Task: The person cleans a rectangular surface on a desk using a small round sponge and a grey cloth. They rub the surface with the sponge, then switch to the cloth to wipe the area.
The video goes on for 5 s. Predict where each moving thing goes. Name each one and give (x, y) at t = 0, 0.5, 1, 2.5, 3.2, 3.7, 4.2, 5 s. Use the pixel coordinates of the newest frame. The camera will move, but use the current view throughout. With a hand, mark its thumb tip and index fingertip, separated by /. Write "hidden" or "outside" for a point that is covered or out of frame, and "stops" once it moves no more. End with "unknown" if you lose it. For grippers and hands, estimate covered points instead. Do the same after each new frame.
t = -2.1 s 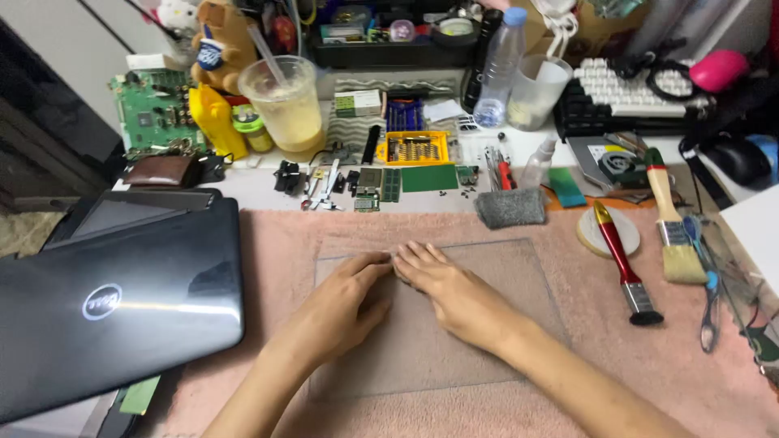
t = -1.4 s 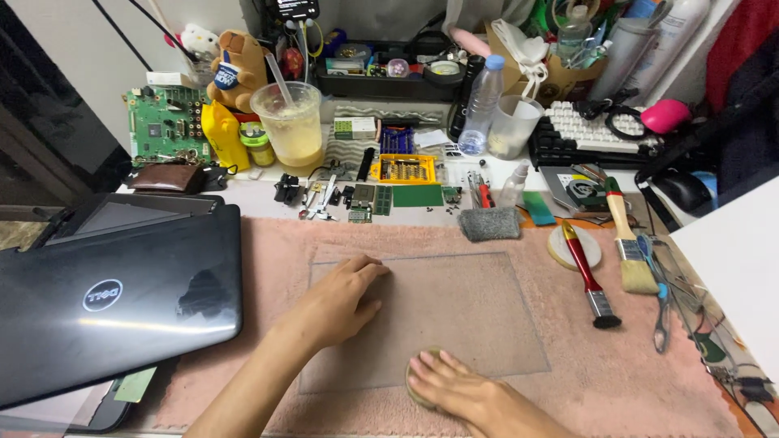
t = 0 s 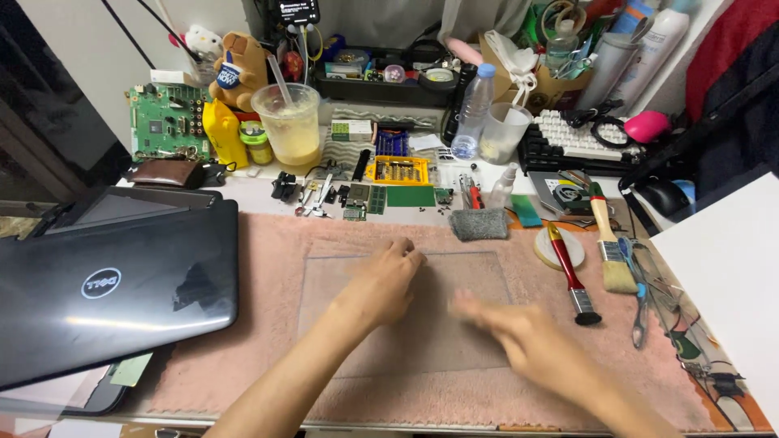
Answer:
small round olive-green sponge: (435, 284) (443, 274) (475, 381) (502, 260) (520, 376) (518, 334) (438, 299) (312, 265)
left hand: (399, 284)/(417, 262) (424, 297)/(421, 272) (424, 295)/(426, 271) (454, 301)/(457, 278) (456, 301)/(457, 276) (453, 288)/(456, 261) (319, 364)/(322, 349) (306, 347)/(305, 333)
right hand: (490, 331)/(450, 305) (460, 288)/(429, 266) (497, 410)/(457, 378) (518, 287)/(491, 252) (535, 397)/(501, 371) (516, 344)/(519, 329) (434, 307)/(417, 293) (306, 280)/(294, 258)

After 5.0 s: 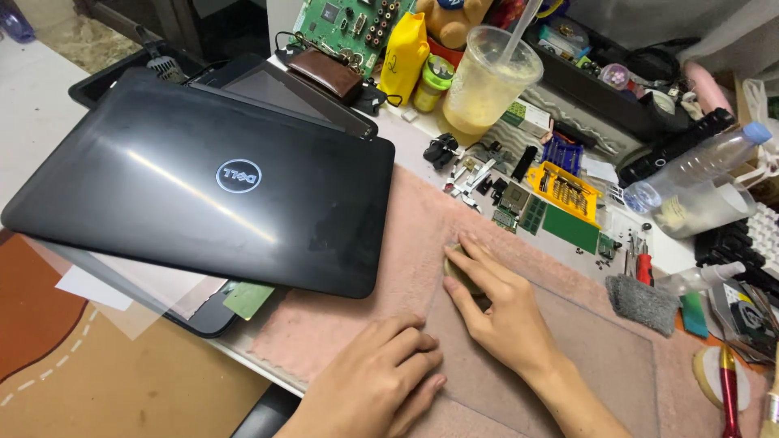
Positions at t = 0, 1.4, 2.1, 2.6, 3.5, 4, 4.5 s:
small round olive-green sponge: (463, 271) (461, 300) (479, 311) (477, 320) (462, 375) (449, 375) (474, 377)
left hand: (447, 379)/(442, 356) (445, 375)/(420, 371) (441, 381)/(432, 330) (437, 379)/(435, 302) (401, 362)/(433, 294) (409, 349)/(429, 291) (431, 356)/(438, 296)
right hand: (448, 283)/(444, 251) (449, 319)/(438, 295) (466, 326)/(458, 303) (463, 341)/(448, 319) (456, 413)/(434, 387) (444, 415)/(426, 387) (467, 411)/(447, 381)

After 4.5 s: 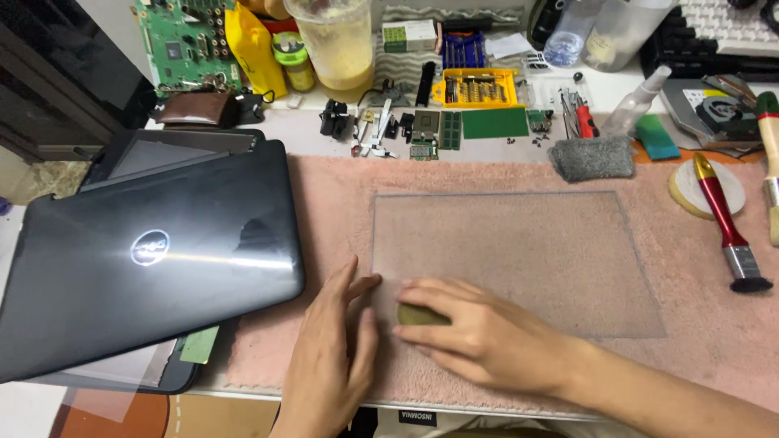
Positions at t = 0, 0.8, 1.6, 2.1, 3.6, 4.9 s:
small round olive-green sponge: (421, 316) (415, 244) (428, 228) (434, 215) (463, 277) (479, 274)
left hand: (371, 318)/(352, 263) (381, 320)/(344, 248) (378, 313)/(386, 299) (393, 294)/(400, 291) (401, 299)/(406, 271) (424, 286)/(424, 247)
right hand: (427, 349)/(396, 332) (403, 274)/(387, 263) (431, 254)/(406, 242) (437, 240)/(415, 229) (469, 302)/(444, 284) (486, 306)/(457, 290)

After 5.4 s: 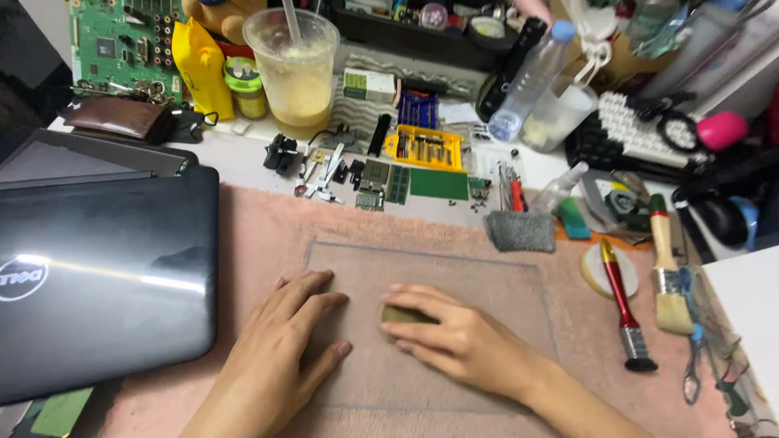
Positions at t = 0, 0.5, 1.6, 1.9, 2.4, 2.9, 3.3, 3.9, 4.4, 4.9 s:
small round olive-green sponge: (407, 319) (403, 295) (427, 337) (449, 299) (459, 333) (466, 365) (440, 380) (445, 342) (441, 296) (459, 277)
left hand: (347, 349)/(345, 302) (347, 345)/(352, 301) (365, 333)/(369, 313) (363, 334)/(368, 314) (372, 333)/(371, 319) (372, 334)/(374, 316) stops
right hand: (403, 346)/(381, 328) (394, 324)/(377, 305) (421, 368)/(400, 348) (437, 328)/(416, 300) (447, 363)/(424, 336) (459, 397)/(435, 373) (438, 413)/(416, 391) (436, 368)/(415, 348) (432, 320)/(413, 298) (445, 308)/(433, 280)

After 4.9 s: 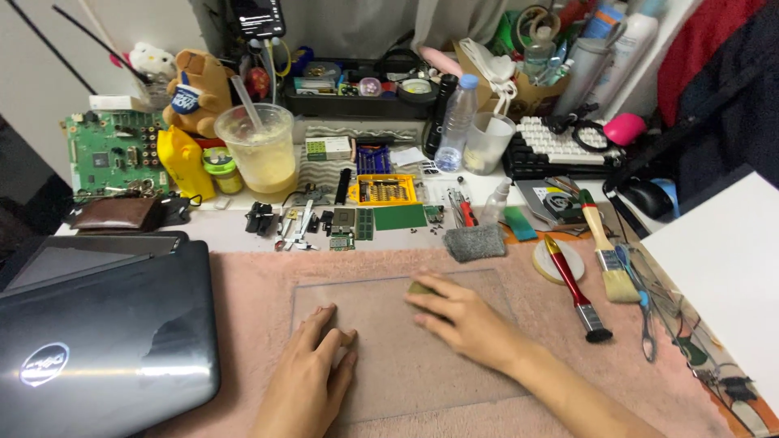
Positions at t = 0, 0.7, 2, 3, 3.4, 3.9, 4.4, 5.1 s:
small round olive-green sponge: (424, 291) (438, 349) (491, 358) (446, 306) (441, 296) (454, 301) (456, 292) (478, 282)
left hand: (353, 357)/(353, 340) (347, 357)/(368, 328) (400, 394)/(372, 332) (403, 393)/(381, 319) (404, 393)/(381, 319) (425, 382)/(418, 332) (446, 364)/(436, 307) (446, 365)/(428, 304)
right hand: (416, 320)/(402, 298) (435, 380)/(413, 359) (491, 383)/(463, 370) (449, 328)/(428, 317) (443, 319)/(428, 296) (456, 333)/(451, 306) (471, 328)/(444, 289) (508, 323)/(465, 274)

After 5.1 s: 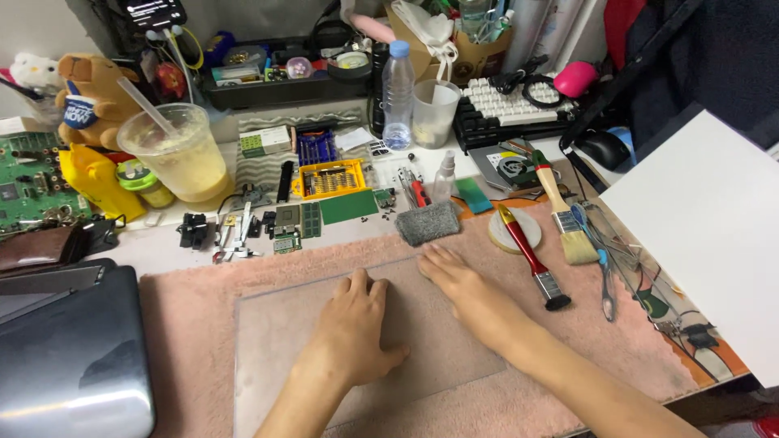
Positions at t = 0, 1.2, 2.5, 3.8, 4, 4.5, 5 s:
small round olive-green sponge: (432, 264) hidden outside (283, 427) (328, 411) (475, 366) (414, 348)
left hand: (406, 355)/(383, 295) (407, 356)/(380, 296) outside outside outside outside outside
right hand: (468, 302)/(417, 259) (505, 382)/(426, 351) outside outside (351, 421)/(312, 427) (497, 384)/(458, 373) (432, 358)/(399, 357)

